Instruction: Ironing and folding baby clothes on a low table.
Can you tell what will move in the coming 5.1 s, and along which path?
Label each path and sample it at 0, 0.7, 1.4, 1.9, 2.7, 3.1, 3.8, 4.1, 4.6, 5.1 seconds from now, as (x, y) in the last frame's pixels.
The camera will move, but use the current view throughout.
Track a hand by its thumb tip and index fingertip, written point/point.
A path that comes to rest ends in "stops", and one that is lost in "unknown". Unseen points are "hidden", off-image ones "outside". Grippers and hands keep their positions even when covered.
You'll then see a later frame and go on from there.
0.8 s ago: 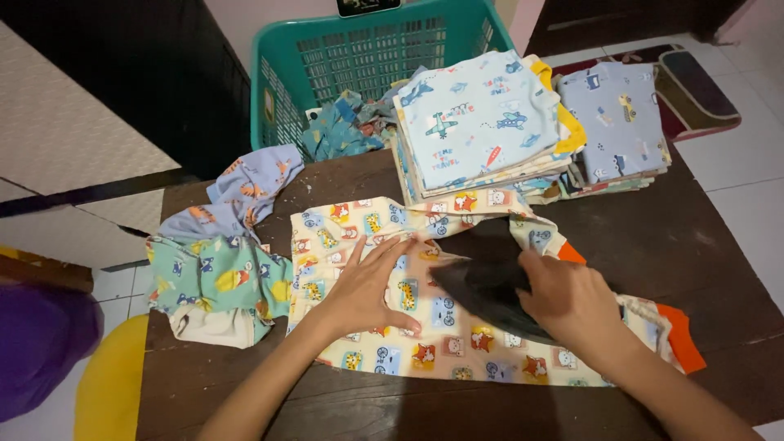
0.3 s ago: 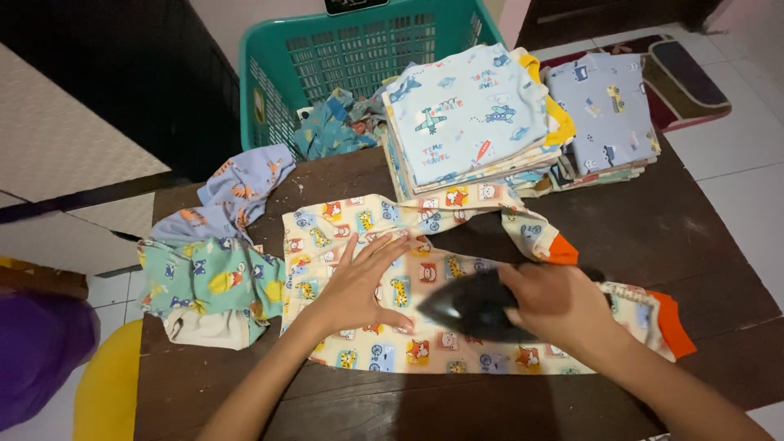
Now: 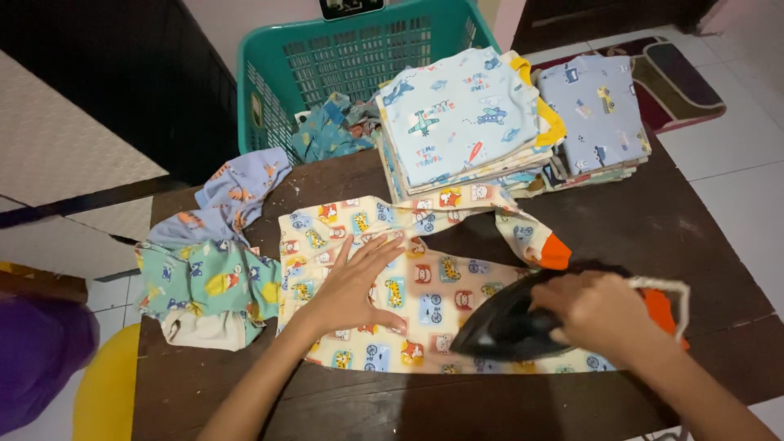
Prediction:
black clothes iron: (537, 321) (596, 338) (461, 295) (399, 294) (493, 337) (394, 345) (458, 342) (476, 312) (376, 314) (416, 304)
left hand: (404, 335)/(403, 245) (402, 327)/(403, 253) (308, 280)/(285, 273) (301, 280)/(280, 270) (295, 292)/(279, 272) (295, 290)/(279, 272) stops
right hand: (553, 340)/(533, 298) (625, 358)/(610, 329) (460, 291)/(474, 270) (395, 280)/(395, 261) (507, 340)/(498, 313) (399, 353)/(386, 322) (475, 354)/(453, 314) (482, 309)/(480, 278) (371, 305)/(378, 289) (420, 281)/(422, 274)

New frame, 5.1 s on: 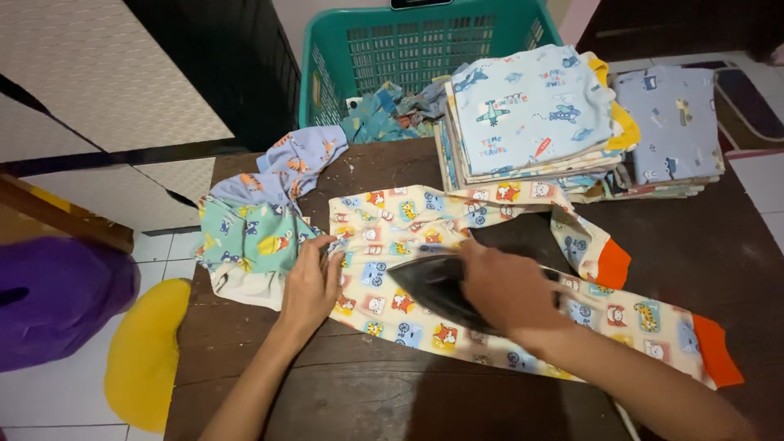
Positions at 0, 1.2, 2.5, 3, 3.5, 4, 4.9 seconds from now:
black clothes iron: (463, 290) (423, 277) (413, 277) (501, 286) (515, 323) (413, 293) (502, 325)
left hand: (340, 256)/(330, 240) (339, 252)/(327, 237) (336, 255)/(346, 240) stops
right hand: (470, 268)/(472, 261) (415, 271)/(429, 252) (404, 273)/(423, 251) (502, 281)/(524, 262) (525, 330)/(523, 295) (406, 292)/(416, 265) (516, 335)/(497, 293)

